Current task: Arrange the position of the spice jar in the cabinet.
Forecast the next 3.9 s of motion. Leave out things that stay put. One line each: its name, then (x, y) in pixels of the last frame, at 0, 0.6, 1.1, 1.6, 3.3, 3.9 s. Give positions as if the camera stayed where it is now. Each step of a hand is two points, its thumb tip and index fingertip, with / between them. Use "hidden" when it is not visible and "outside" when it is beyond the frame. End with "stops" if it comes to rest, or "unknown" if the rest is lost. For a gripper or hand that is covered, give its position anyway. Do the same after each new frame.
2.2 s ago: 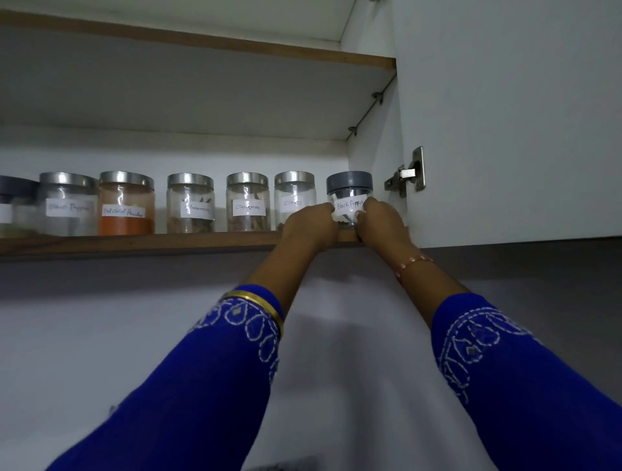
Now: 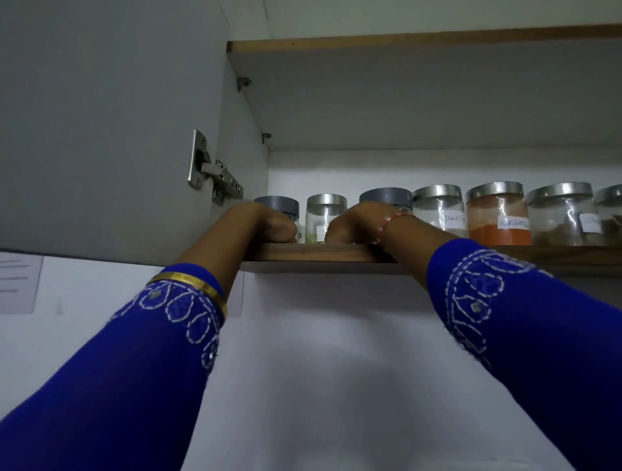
grey-lidded garam masala jar: (386, 214) (386, 214) (386, 214) (386, 214) (381, 224) (382, 226)
steel-lidded black pepper jar: (439, 214) (439, 214) (439, 214) (439, 214) (422, 224) (422, 227)

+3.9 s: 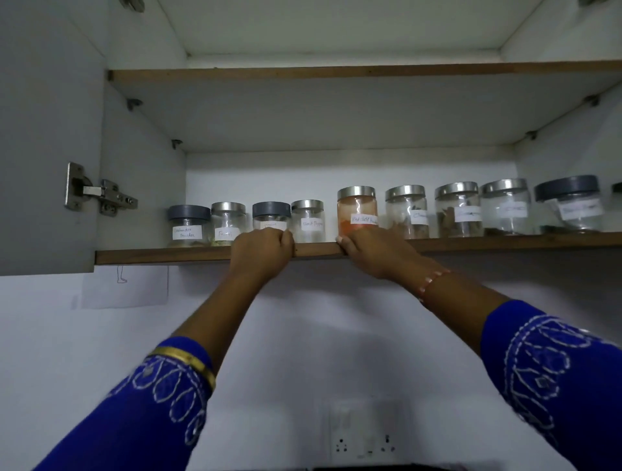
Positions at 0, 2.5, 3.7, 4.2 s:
steel-lidded brown spice jar: (407, 212) (393, 218) stops
left hand: (285, 226)/(281, 248) (373, 235)/(362, 234) (382, 271)/(372, 234) (400, 254)/(375, 242)
right hand: (339, 234)/(349, 254) (430, 236)/(433, 254) (496, 275)/(477, 236) (489, 265)/(476, 233)

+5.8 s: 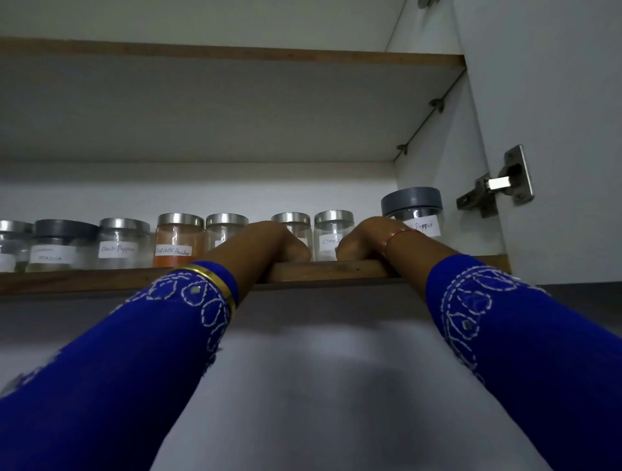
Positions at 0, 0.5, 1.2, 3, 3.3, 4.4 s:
grey-lidded black pepper jar: (413, 218) (413, 218) (413, 218) hidden (394, 235) (384, 233)

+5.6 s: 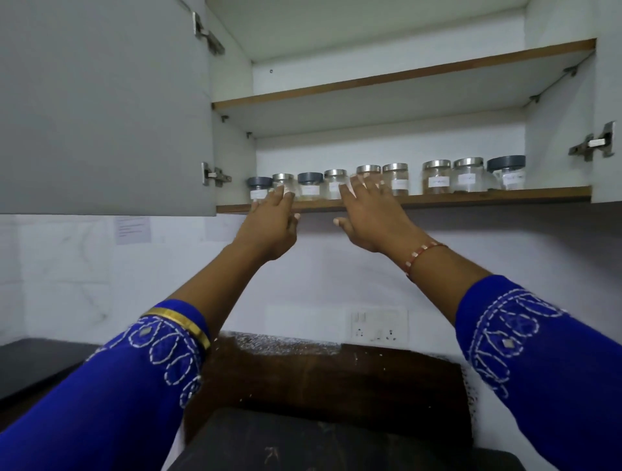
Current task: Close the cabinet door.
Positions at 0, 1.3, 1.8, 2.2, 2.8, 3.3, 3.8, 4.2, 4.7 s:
wood-grain cabinet door: (97, 102) (38, 76) (42, 87) (94, 76) (235, 87) (272, 113) (277, 135) (273, 149) (269, 165)
left hand: (294, 212)/(290, 188) outside outside (109, 145)/(83, 88) (299, 171)/(261, 114) (351, 188)/(329, 142) (353, 193)/(349, 158) (350, 195)/(353, 165) (352, 197)/(353, 168)
right hand: (336, 216)/(343, 179) outside/(21, 151) (11, 207)/(47, 160) (102, 199)/(122, 173) (272, 196)/(270, 193) (328, 202)/(336, 193) (359, 203)/(372, 189) (366, 204)/(372, 195) (369, 204)/(372, 196)

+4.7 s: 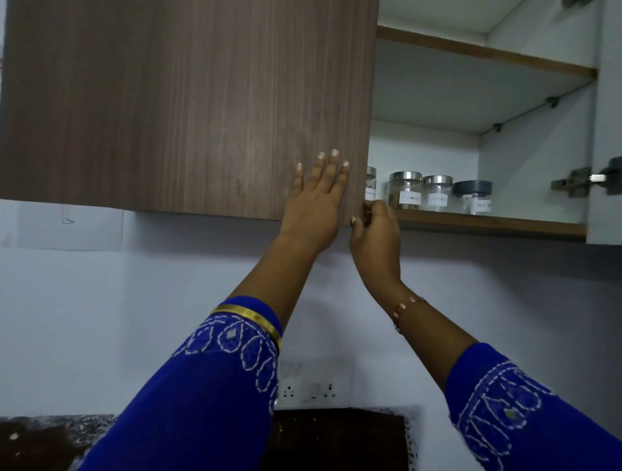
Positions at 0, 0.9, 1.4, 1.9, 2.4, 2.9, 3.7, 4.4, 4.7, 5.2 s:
wood-grain cabinet door: (190, 102) (204, 90) stops
wood-grain cabinet door with sticker mark: (607, 117) (607, 117) (607, 117) outside outside outside outside (551, 90) (530, 103) (565, 123)
left hand: (333, 201)/(342, 153) outside unknown
right hand: (357, 216)/(361, 204) outside unknown

